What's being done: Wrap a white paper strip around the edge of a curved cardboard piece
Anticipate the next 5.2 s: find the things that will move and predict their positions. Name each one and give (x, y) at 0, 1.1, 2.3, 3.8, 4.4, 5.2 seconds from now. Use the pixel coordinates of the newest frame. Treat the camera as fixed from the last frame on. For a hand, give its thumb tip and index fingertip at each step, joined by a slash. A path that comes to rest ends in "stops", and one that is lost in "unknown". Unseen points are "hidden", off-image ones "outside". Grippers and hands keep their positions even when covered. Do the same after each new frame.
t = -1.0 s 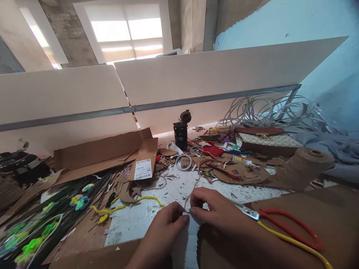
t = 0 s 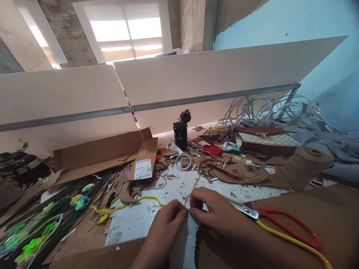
curved cardboard piece wrapped in white paper: (184, 241) (181, 239) (171, 236) (169, 234) (169, 233) (174, 232)
left hand: (188, 209)/(187, 217) (182, 207)/(181, 215) (175, 202)/(173, 211) (172, 199)/(170, 208) (172, 200)/(170, 209) (179, 200)/(177, 210)
right hand: (195, 211)/(196, 213) (192, 208)/(188, 206) (192, 207)/(190, 210) (192, 201)/(195, 206) (192, 201)/(196, 206) (190, 203)/(192, 204)

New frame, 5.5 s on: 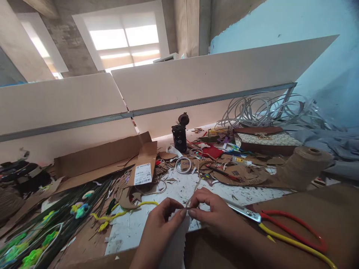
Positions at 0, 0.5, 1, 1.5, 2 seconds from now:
thin white tape roll: (206, 215) (206, 215) (206, 215) (206, 215) (206, 206)
right hand: (188, 211)/(192, 213) (189, 215)/(192, 215) (191, 211)/(195, 212) (191, 203)/(193, 212) (196, 195)/(192, 194)

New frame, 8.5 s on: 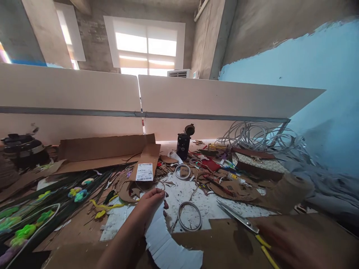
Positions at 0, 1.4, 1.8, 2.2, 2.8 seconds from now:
curved cardboard piece wrapped in white paper: (164, 247) (153, 234) (168, 193) (171, 179) (150, 186)
left hand: (167, 192)/(165, 196) (165, 187)/(169, 185) (155, 178)/(162, 186) (192, 199)/(186, 191) (171, 192)/(168, 196)

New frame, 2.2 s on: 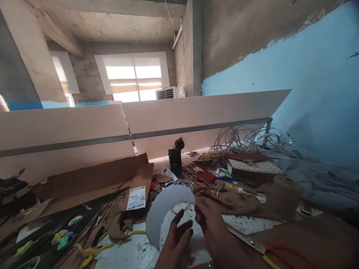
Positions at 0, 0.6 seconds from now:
curved cardboard piece wrapped in white paper: (162, 204) (141, 216)
left hand: (186, 226)/(182, 214) (164, 220)/(162, 225)
right hand: (195, 197)/(196, 204) (176, 229)/(178, 228)

